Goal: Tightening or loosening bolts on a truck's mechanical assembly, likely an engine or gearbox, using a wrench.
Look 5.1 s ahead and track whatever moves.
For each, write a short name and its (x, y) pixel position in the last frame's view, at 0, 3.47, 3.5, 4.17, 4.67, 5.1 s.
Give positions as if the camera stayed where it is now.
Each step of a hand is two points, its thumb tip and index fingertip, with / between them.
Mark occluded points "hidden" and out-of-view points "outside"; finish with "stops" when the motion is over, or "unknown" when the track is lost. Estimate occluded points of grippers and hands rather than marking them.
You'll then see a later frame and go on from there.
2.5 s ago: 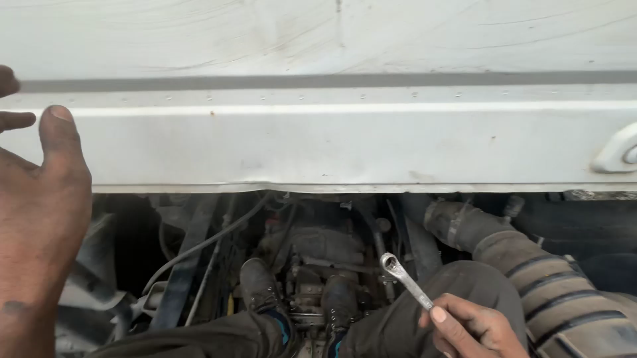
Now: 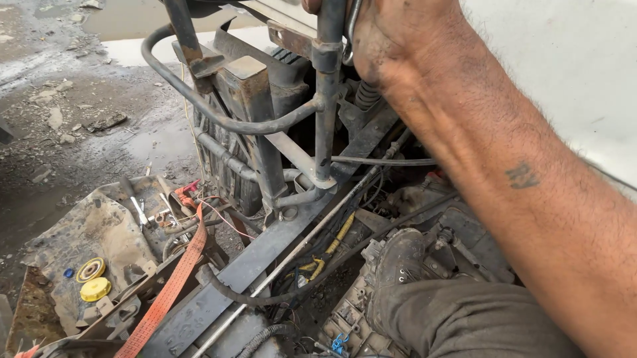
silver ring wrench: hidden (395, 5) (397, 1) (371, 3) (452, 27) (417, 193)

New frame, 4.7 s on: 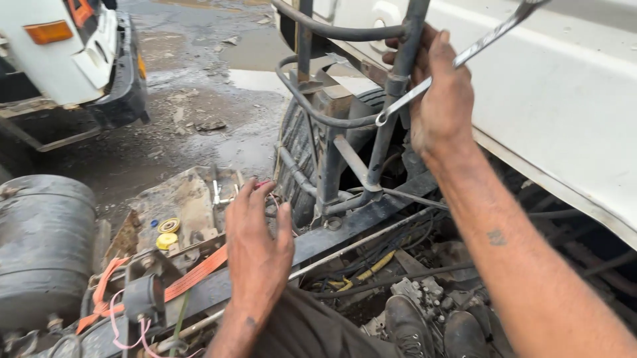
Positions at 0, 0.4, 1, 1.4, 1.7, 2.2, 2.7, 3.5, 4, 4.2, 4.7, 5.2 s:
silver ring wrench: (458, 62) (442, 196) (433, 278) (439, 286) (443, 287) (452, 288) (466, 319) (500, 327) (466, 312) (456, 304) stops
left hand: (285, 207)/(268, 184) (376, 182)/(363, 164) (377, 186)/(369, 183) (386, 189)/(367, 187) (387, 194)/(371, 186) (386, 192)/(372, 183) (380, 191)/(365, 182) (407, 193)/(373, 179) (423, 234)/(395, 231) (442, 257)/(435, 255) (434, 270)/(435, 268) (437, 273)/(436, 271)
right hand: (448, 37)/(405, 28) (431, 190)/(411, 205) (433, 269)/(423, 268) (439, 279)/(430, 280) (441, 279)/(433, 278) (451, 281)/(443, 278) (467, 313)/(459, 310) (504, 323)/(495, 317) (468, 312)/(461, 318) (459, 307)/(454, 310) (453, 303)/(450, 307) (455, 301)/(451, 308)

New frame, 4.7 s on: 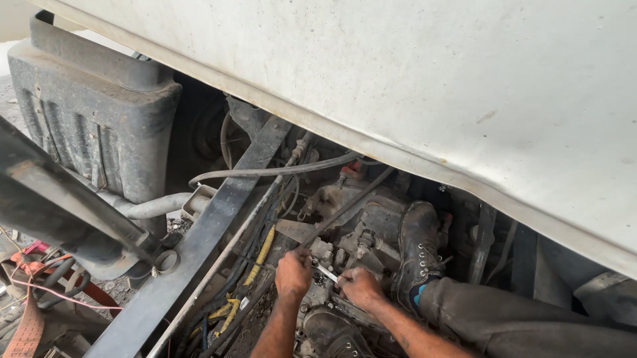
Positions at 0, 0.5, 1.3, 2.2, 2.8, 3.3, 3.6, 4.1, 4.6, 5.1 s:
right hand: (340, 281)/(339, 285) (341, 276)/(341, 282) (344, 288)/(344, 292) (339, 283)/(341, 304) (340, 283)/(344, 298) (339, 283)/(343, 304) (341, 280)/(348, 288) (338, 271)/(346, 279) (336, 282)/(342, 297) (338, 280)/(344, 299)

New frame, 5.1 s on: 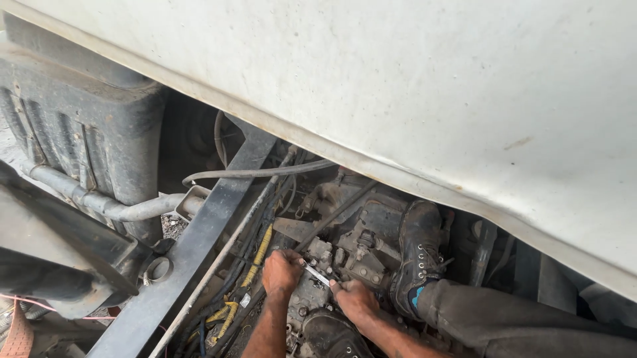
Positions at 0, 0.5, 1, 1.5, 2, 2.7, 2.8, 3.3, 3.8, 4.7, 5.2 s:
silver ring wrench: (328, 283) (324, 293) (324, 291) (321, 301) (319, 303) (329, 308) (331, 311) (331, 303) (329, 299) (334, 310) (334, 312)
left hand: (299, 262)/(298, 257) (288, 279)/(282, 277) (286, 286)/(278, 283) (285, 285)/(278, 282) (282, 283)/(277, 284) (290, 289)/(284, 287) (288, 292)/(277, 289) (286, 300)/(271, 289) (285, 300)/(271, 291) (292, 304)/(278, 294) (291, 300)/(281, 294)
right hand: (331, 282)/(337, 301) (325, 291)/(345, 309) (326, 290)/(343, 300) (324, 302)/(338, 317) (321, 307)/(337, 308) (330, 306)/(341, 320) (331, 310)/(344, 323) (332, 304)/(344, 305) (330, 297)/(349, 306) (335, 312)/(351, 323) (337, 316)/(351, 322)

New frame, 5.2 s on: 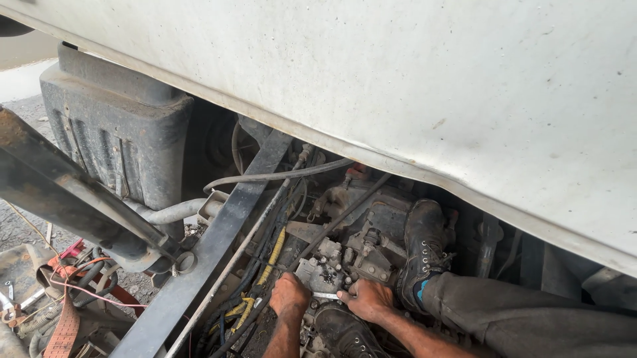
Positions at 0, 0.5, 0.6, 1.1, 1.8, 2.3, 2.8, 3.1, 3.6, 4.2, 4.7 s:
silver ring wrench: (337, 296) (337, 298) (338, 299) (356, 306) (349, 311) (349, 316) (347, 320) (345, 320) (344, 322) (354, 322) (358, 329)
left hand: (299, 286)/(290, 282) (303, 293)/(290, 284) (307, 292)/(294, 285) (324, 292)/(314, 285) (312, 297)/(303, 285) (311, 292)/(301, 280) (310, 293)/(301, 281) (308, 293)/(299, 281) (306, 294)/(303, 285) (322, 295)/(311, 285) (328, 305)/(317, 289)
right hand: (339, 298)/(353, 305) (339, 301)/(349, 303) (341, 301)/(352, 304) (358, 306)/(370, 315) (350, 311)/(364, 320) (349, 316)/(366, 331) (349, 322)/(363, 335) (345, 321)/(359, 335) (345, 323)/(360, 343) (355, 322)/(365, 341) (358, 329)/(371, 352)

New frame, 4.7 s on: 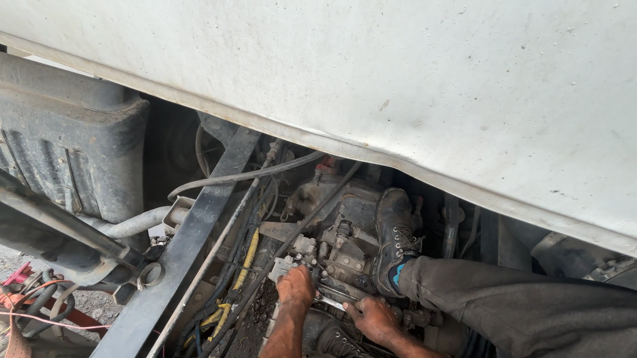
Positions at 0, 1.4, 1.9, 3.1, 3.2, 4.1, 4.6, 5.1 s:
silver ring wrench: (344, 307) (347, 293) (347, 292) (350, 301) (349, 302) (346, 300) (346, 301) (348, 289)
left hand: (314, 290)/(302, 276) (319, 292)/(298, 273) (317, 292)/(298, 271) (351, 292)/(364, 297) (351, 291)/(366, 293) (354, 290)/(361, 296) (355, 292)/(361, 296) (357, 284)/(359, 290)
right hand: (344, 307)/(358, 326) (346, 292)/(364, 299) (347, 294)/(362, 302) (358, 308)/(367, 309) (355, 306)/(362, 306) (362, 303)/(369, 303) (364, 304)/(369, 307) (356, 292)/(362, 299)

